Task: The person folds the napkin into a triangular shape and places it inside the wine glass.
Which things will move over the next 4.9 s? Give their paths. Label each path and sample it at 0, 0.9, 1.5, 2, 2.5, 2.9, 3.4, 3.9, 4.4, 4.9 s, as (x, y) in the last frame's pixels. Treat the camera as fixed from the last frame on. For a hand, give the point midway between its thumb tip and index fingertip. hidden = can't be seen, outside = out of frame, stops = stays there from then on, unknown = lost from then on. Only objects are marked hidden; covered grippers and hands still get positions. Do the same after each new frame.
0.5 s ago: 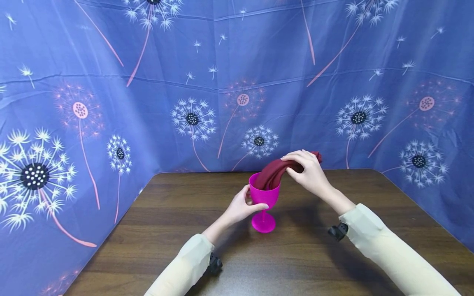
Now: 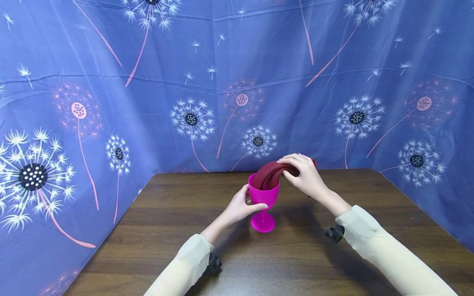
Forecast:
dark red cloth napkin: (273, 171) (273, 171) (279, 168) (282, 168) (280, 167) (274, 172) (270, 173) (256, 171) (252, 171) (250, 173)
left hand: (266, 196) (265, 171) (280, 160) (286, 165) (278, 163) (271, 162) (270, 157) (265, 154) (256, 155) (243, 155)
right hand: (285, 168) (291, 171) (297, 177) (300, 177) (293, 175) (291, 174) (288, 173) (288, 173) (287, 173) (287, 180)

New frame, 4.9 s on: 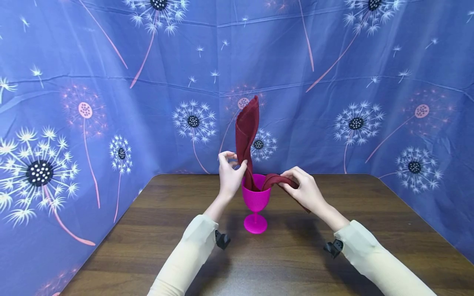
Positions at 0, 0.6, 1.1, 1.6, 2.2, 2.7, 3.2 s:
magenta plastic wine glass: (256, 201) (256, 201) (256, 201) (256, 201) (256, 196) (261, 194) (262, 192)
left hand: (244, 157) (243, 164) (246, 173) (254, 186) (256, 189) (259, 185) (260, 183)

